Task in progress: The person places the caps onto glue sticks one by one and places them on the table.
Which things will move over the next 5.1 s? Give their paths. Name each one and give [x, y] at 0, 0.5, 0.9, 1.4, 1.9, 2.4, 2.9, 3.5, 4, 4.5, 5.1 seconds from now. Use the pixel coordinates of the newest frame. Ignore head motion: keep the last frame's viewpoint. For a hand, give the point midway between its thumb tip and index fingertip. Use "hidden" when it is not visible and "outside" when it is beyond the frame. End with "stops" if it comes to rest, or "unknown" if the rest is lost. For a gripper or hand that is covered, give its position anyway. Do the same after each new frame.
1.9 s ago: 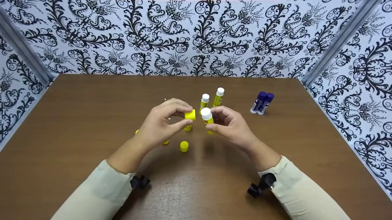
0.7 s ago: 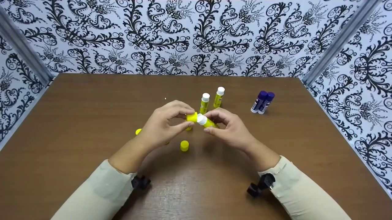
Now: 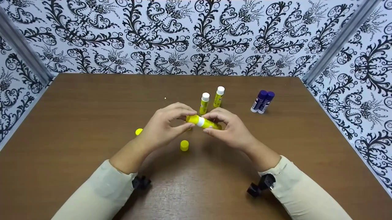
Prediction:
yellow glue stick cap: [193, 119] [193, 119] [194, 121] [195, 122] [196, 123] [197, 122] [198, 123] [197, 121] [199, 118] [202, 114] [219, 101]
yellow glue stick: [209, 125] [210, 125] [210, 125] [210, 125] [211, 126] [212, 126] [212, 125] [213, 123] [216, 121] [218, 117] [231, 108]
left hand: [198, 123] [197, 123] [198, 124] [198, 125] [198, 125] [199, 124] [199, 125] [200, 123] [198, 121] [193, 121] [187, 120]
right hand: [204, 127] [204, 127] [203, 127] [202, 128] [202, 128] [204, 127] [204, 127] [206, 124] [209, 122] [211, 119] [225, 108]

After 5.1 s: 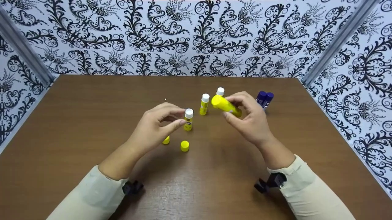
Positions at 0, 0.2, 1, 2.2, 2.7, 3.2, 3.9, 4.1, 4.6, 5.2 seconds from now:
yellow glue stick cap: [219, 102] [228, 96] [262, 75] [288, 79] [283, 89] [280, 94] [277, 97] stops
yellow glue stick: [230, 109] [238, 105] [264, 88] [283, 92] [277, 101] [274, 105] [271, 107] stops
left hand: [187, 120] [187, 119] [183, 117] [170, 116] [159, 117] [156, 116] [153, 117] [153, 118] [152, 120] [152, 126]
right hand: [225, 109] [232, 104] [262, 86] [285, 88] [280, 97] [277, 101] [274, 104] stops

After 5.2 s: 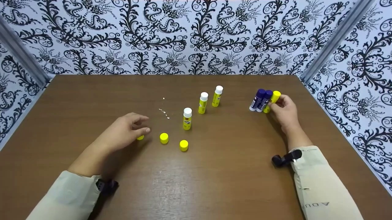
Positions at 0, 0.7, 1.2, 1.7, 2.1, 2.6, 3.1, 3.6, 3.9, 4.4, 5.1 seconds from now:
yellow glue stick cap: [140, 137] [140, 137] [139, 133] [139, 133] [139, 133] [139, 133] [140, 133] [141, 132] [142, 131] [143, 129] [146, 128]
left hand: [150, 126] [149, 134] [148, 137] [146, 139] [146, 139] [146, 139] [146, 138] [147, 137] [147, 136] [148, 132] [150, 131]
right hand: [272, 102] [272, 102] [272, 102] [272, 103] [272, 103] [271, 103] [272, 102] [270, 100] [271, 98] [277, 94] [286, 89]

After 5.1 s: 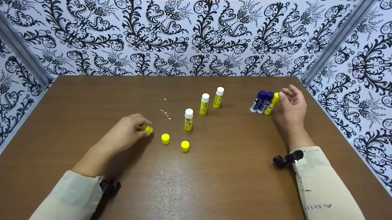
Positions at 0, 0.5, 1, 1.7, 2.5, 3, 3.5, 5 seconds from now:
left hand: [152, 132] [152, 131] [154, 128] [155, 128] [155, 128] [157, 127] [158, 127] [160, 128]
right hand: [287, 91] [290, 86] [283, 84] [258, 80] [234, 84] [229, 92] [225, 95] [220, 98]

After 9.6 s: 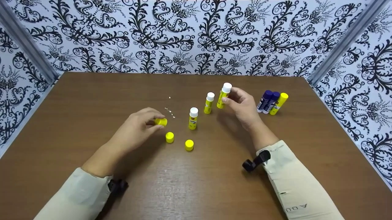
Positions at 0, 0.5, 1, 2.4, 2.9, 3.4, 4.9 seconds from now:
yellow glue stick cap: [161, 122] [162, 120] [162, 118] [165, 118] [167, 119] [169, 119] [175, 124]
yellow glue stick: [224, 96] [222, 96] [218, 97] [202, 110] [196, 117] [192, 121] [188, 131]
left hand: [166, 125] [166, 125] [166, 123] [169, 123] [171, 123] [172, 124] [179, 130]
right hand: [224, 96] [222, 95] [219, 97] [201, 111] [196, 117] [192, 123] [185, 134]

